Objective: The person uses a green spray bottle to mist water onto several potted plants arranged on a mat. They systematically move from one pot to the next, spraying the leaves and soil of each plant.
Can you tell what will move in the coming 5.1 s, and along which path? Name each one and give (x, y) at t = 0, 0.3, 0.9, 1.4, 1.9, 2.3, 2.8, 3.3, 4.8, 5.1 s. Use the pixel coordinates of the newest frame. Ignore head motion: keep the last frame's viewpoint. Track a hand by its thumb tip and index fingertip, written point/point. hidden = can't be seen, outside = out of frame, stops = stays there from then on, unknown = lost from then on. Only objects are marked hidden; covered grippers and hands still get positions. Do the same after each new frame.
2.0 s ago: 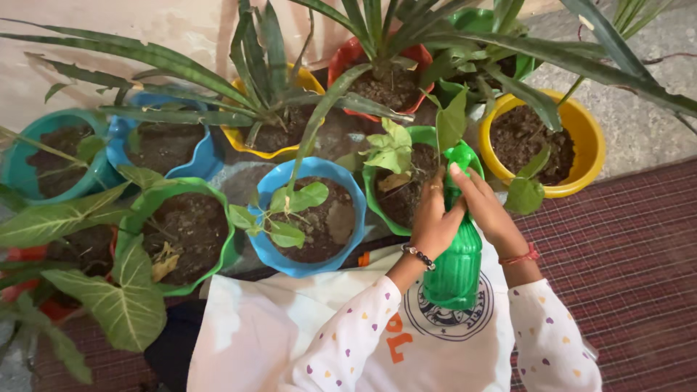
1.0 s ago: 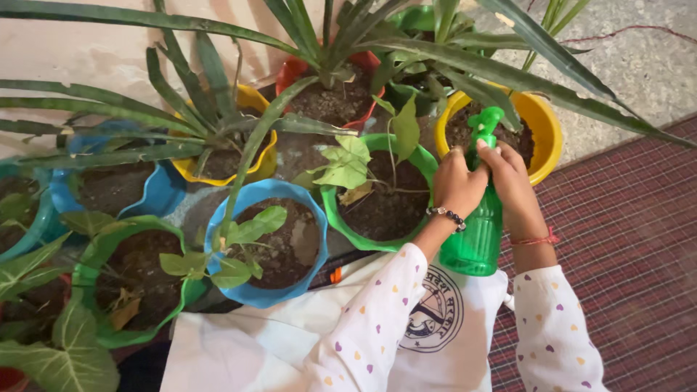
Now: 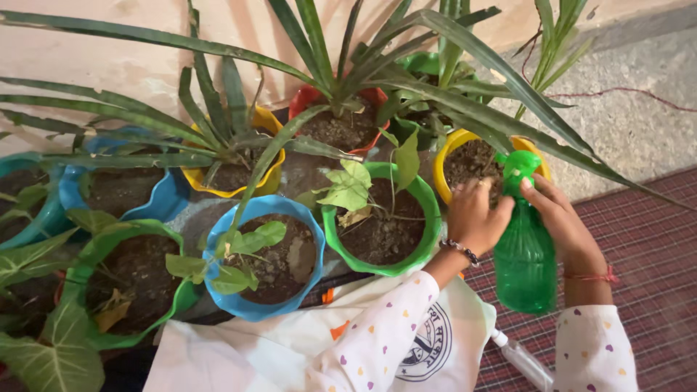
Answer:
green spray bottle: (523, 237) (522, 237) (530, 222) (536, 231) (505, 307) (410, 304) (391, 287) (444, 303) (456, 315) (473, 296)
left hand: (509, 197)/(496, 183) (491, 179)/(471, 161) (485, 177)/(456, 169) (483, 173)/(455, 166) (429, 260)/(422, 230) (383, 261)/(348, 222) (386, 259)/(352, 211) (392, 261)/(359, 210) stops
right hand: (524, 184)/(512, 178) (500, 183)/(502, 189) (542, 160)/(521, 173) (550, 168)/(529, 183) (525, 237)/(490, 253) (388, 245)/(385, 248) (374, 228)/(375, 239) (404, 246)/(410, 256) (395, 287)/(413, 277) (421, 256)/(442, 241)

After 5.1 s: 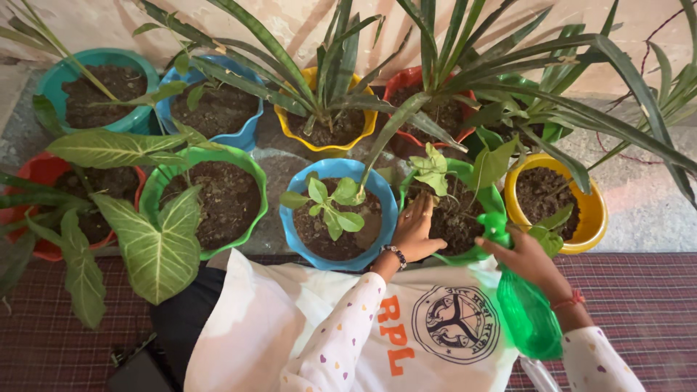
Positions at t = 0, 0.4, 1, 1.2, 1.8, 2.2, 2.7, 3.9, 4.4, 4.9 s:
green spray bottle: (518, 289) (503, 262) (491, 295) (457, 292) (372, 264) (369, 272) (393, 232) (425, 260) (400, 267) (354, 261)
left hand: (444, 245)/(427, 192) (445, 248)/(433, 196) (413, 279)/(406, 227) (365, 269)/(362, 228) (312, 235)/(302, 205) (314, 232)/(297, 201) (315, 236)/(300, 203) (315, 234)/(298, 204) (312, 231)/(295, 203) (302, 238)/(287, 200)
right hand: (480, 242)/(495, 237) (464, 226)/(480, 218) (452, 247)/(470, 242) (415, 248)/(421, 239) (364, 216)/(360, 209) (351, 222)/(352, 216) (351, 203)/(353, 186) (370, 235)/(386, 224) (337, 256)/(352, 243) (317, 229)/(317, 201)

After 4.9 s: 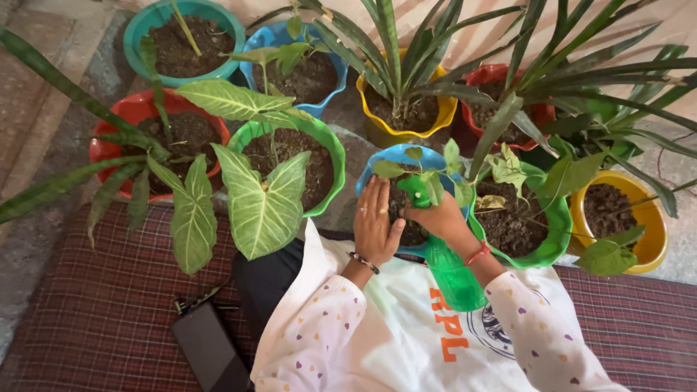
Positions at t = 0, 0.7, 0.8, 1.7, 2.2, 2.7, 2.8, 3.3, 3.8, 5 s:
green spray bottle: (440, 248) (485, 261) (497, 258) (500, 200) (501, 241) (542, 188) (522, 178) (430, 135) (444, 148) (483, 144)
left hand: (403, 218)/(384, 179) (405, 220)/(386, 184) (406, 219)/(386, 184) (405, 220)/(385, 185) (378, 193)/(362, 162) (352, 133)/(359, 117) (365, 118)/(360, 107) (394, 102)/(389, 92) (389, 101)/(385, 88) (475, 93)/(472, 53)
right hand: (403, 212)/(406, 184) (422, 247)/(439, 226) (434, 248)/(444, 227) (438, 180)/(446, 162) (437, 249)/(440, 227) (470, 182)/(474, 170) (455, 167)/(462, 148) (396, 104)/(407, 96) (407, 128)/(409, 114) (461, 96)/(472, 70)

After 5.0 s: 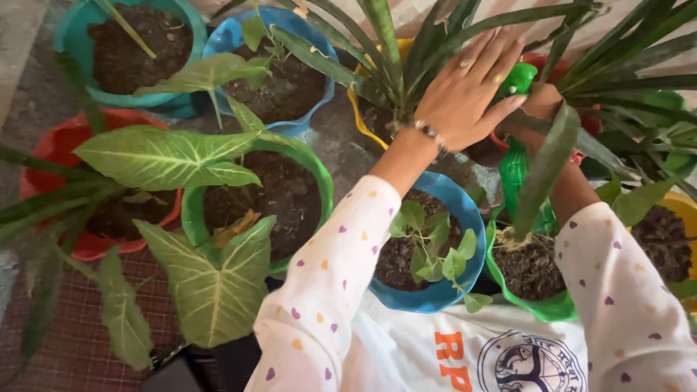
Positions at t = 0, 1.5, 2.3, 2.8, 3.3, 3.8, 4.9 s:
green spray bottle: (521, 158) (536, 180) (522, 170) (453, 156) (453, 152) (511, 181) (608, 283)
left hand: (518, 98)/(518, 36) (525, 74)/(515, 64) (471, 82)/(450, 62) (451, 56)/(436, 37) (445, 50)/(435, 14) (437, 72)/(418, 36) (580, 259)/(541, 193)
right hand: (494, 90)/(513, 53) (465, 133)/(482, 114) (440, 158)/(450, 134) (408, 122)/(427, 97) (416, 118)/(427, 96) (437, 155)/(445, 135) (537, 238)/(549, 222)

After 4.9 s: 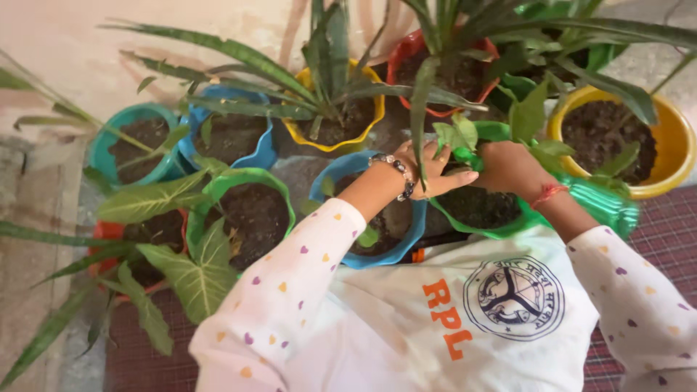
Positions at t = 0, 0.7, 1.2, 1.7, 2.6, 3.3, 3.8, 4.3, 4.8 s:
green spray bottle: (555, 194) (522, 212) (573, 232) (584, 234) (621, 220) (549, 246) (575, 248) (617, 241) (587, 225)
left hand: (475, 179)/(446, 139) (447, 157)/(429, 140) (443, 175)/(423, 152) (450, 182)/(428, 157) (472, 194)/(442, 158) (468, 188)/(439, 153) (464, 187)/(438, 154) (463, 188)/(437, 156) (469, 196)/(441, 159)
right hand: (474, 178)/(482, 161) (461, 191)/(469, 175) (499, 225)/(504, 207) (525, 199)/(545, 194) (531, 197)/(544, 185) (473, 230)/(485, 216) (499, 231)/(508, 220) (534, 204)/(549, 197) (519, 190)/(532, 179)

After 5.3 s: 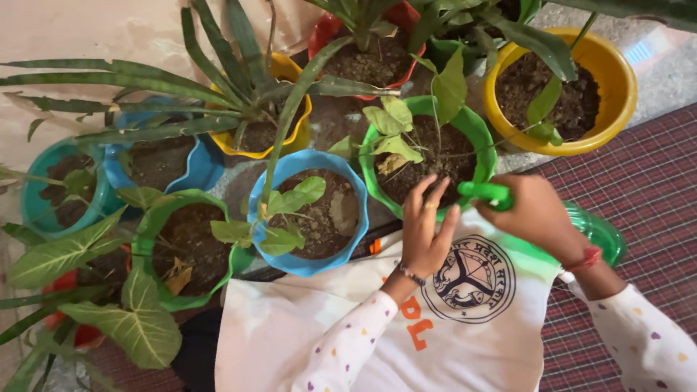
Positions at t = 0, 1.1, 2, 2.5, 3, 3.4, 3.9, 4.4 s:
green spray bottle: (548, 221) (592, 127) (595, 153) (632, 128) (636, 119) (638, 130) (602, 142) (667, 127)
left hand: (458, 209)/(446, 178) (519, 75)/(504, 61) (523, 63)/(495, 60) (524, 63)/(497, 59) (530, 64)/(501, 59) (529, 63)/(501, 59) (530, 62)/(502, 59) (541, 62)/(514, 58)
right hand: (480, 205)/(486, 191) (546, 74)/(550, 45) (547, 123)/(563, 114) (585, 86)/(601, 63) (579, 78)/(601, 64) (582, 96)/(604, 85) (552, 111)/(559, 101) (594, 93)/(627, 90)

